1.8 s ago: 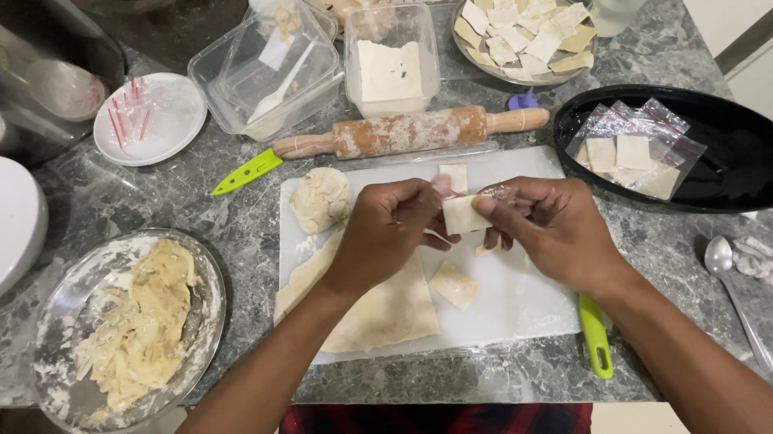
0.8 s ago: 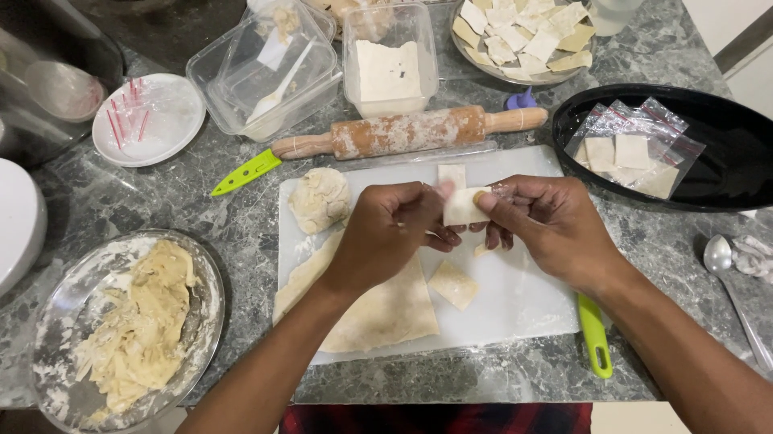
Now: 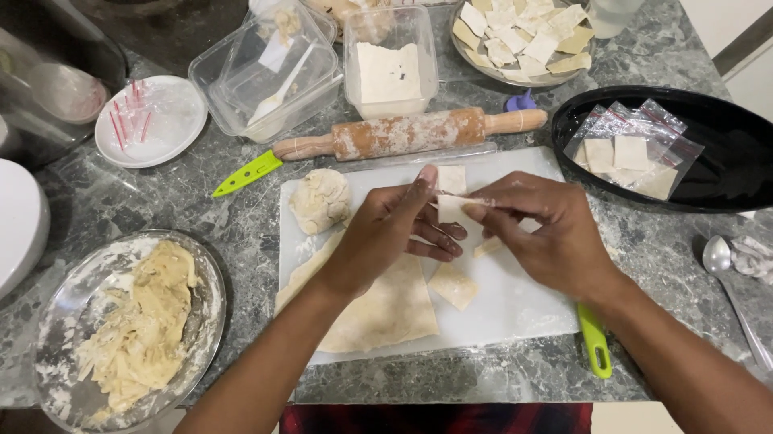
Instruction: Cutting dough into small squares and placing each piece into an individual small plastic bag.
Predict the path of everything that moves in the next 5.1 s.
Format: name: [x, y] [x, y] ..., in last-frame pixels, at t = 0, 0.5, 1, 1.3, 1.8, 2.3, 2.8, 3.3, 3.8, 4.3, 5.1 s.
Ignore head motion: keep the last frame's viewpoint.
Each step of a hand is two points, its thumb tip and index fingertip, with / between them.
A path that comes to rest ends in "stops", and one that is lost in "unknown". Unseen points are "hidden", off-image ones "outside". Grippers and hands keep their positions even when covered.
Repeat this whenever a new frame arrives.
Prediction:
small dough square: [459, 209] [464, 216] [465, 220] [468, 219] [470, 229] [471, 217] [468, 218] [459, 207] [468, 224] [474, 222] [506, 206]
left hand: [434, 174]/[455, 215] [455, 219]/[458, 193] [453, 210]/[455, 201] [459, 222]/[452, 201] [424, 171]/[462, 204] [469, 246]/[467, 199] [453, 203]/[446, 229] [452, 204]/[444, 217] [469, 231]/[465, 215] [421, 207]/[417, 186] [154, 124]/[137, 113]
right hand: [475, 215]/[465, 204] [474, 229]/[465, 185] [469, 232]/[470, 224] [485, 201]/[480, 225] [485, 199]/[486, 226] [477, 219]/[483, 215] [481, 212]/[481, 213] [470, 237]/[465, 222] [463, 242]/[454, 225] [478, 223]/[485, 235] [497, 203]/[506, 202]

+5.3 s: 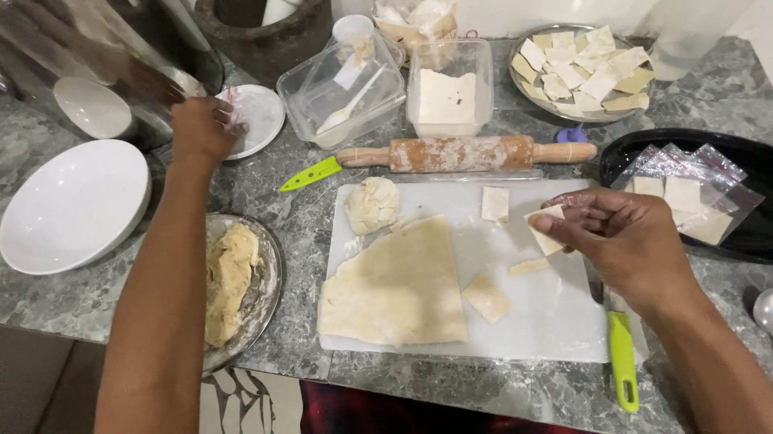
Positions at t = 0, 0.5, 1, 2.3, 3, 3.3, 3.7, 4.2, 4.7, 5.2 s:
small dough square: [547, 229] [547, 234] [534, 246] [521, 200] [545, 187] [534, 200] [553, 203] [535, 234] [538, 227] [533, 225]
small clear zip bag with red seal: [236, 115] [208, 90] [377, 148] [503, 240] [491, 236] [494, 244] [484, 227] [487, 234] [492, 239] [496, 236]
left hand: [246, 129]/[231, 115] [203, 73]/[202, 77] [378, 147]/[387, 118] [504, 267]/[516, 179] [517, 271]/[508, 194] [523, 269]/[515, 203] [512, 254]/[493, 174] [516, 258]/[503, 177] [525, 270]/[508, 182] [529, 260]/[511, 185]
right hand: [539, 225]/[548, 227] [544, 214]/[540, 231] [533, 234]/[529, 191] [527, 255]/[518, 185] [534, 228]/[538, 176] [530, 239]/[534, 181] [553, 220]/[550, 189] [536, 229]/[544, 225] [544, 226]/[553, 206] [539, 222]/[552, 216]

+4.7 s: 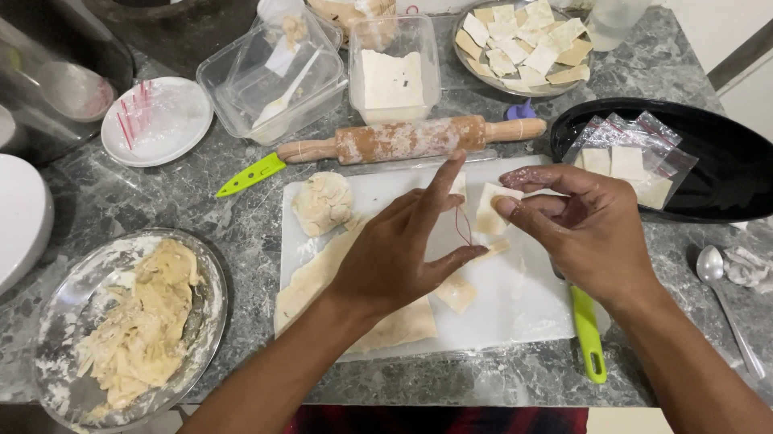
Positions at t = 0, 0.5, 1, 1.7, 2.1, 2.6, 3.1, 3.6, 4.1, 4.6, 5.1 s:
small dough square: [495, 209] [490, 208] [486, 206] [484, 205] [475, 210] [463, 212] [458, 214] [456, 215] [448, 214] [447, 213] [454, 226]
left hand: [486, 255]/[460, 164] [489, 244]/[464, 168] [489, 242]/[451, 161] [491, 246]/[444, 158] [489, 242]/[442, 156] [484, 237]/[444, 157] [481, 233]/[443, 157] [483, 237]/[446, 157] [474, 230]/[440, 153] [478, 237]/[437, 151] [445, 207]/[448, 198]
right hand: [501, 207]/[508, 186] [496, 203]/[508, 196] [496, 201]/[509, 196] [493, 205]/[507, 197] [488, 210]/[499, 203] [479, 217]/[488, 202] [476, 221]/[484, 204] [475, 220]/[481, 209] [465, 224]/[463, 217] [470, 225]/[471, 212] [472, 228]/[475, 202]

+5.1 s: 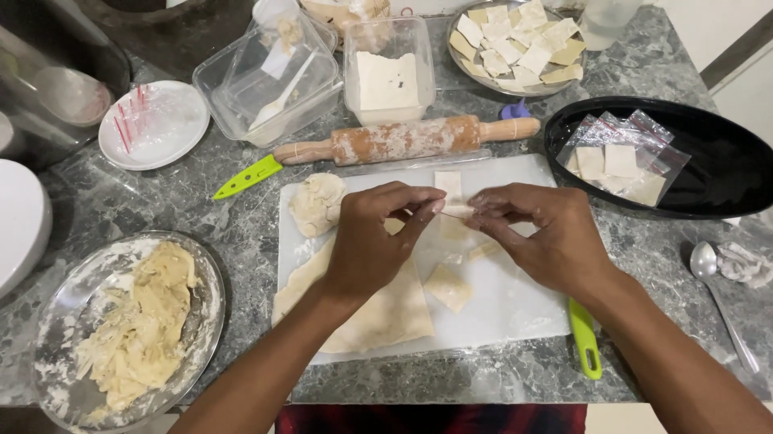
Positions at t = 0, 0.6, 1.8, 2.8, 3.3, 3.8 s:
small dough square: [452, 225] [451, 230] [464, 236] [619, 175] stops
small clear zip bag with red seal: [451, 231] [451, 233] [465, 238] [622, 168] stops
left hand: [441, 206]/[445, 198] [449, 213]/[446, 185] [460, 223]/[455, 199] [416, 191]/[387, 214] [207, 78]/[199, 51] [127, 143]/[108, 132]
right hand: [469, 227]/[472, 201] [474, 220]/[474, 196] [480, 218]/[489, 204] [503, 204]/[500, 187] [497, 200]/[503, 178] [491, 209]/[496, 194]

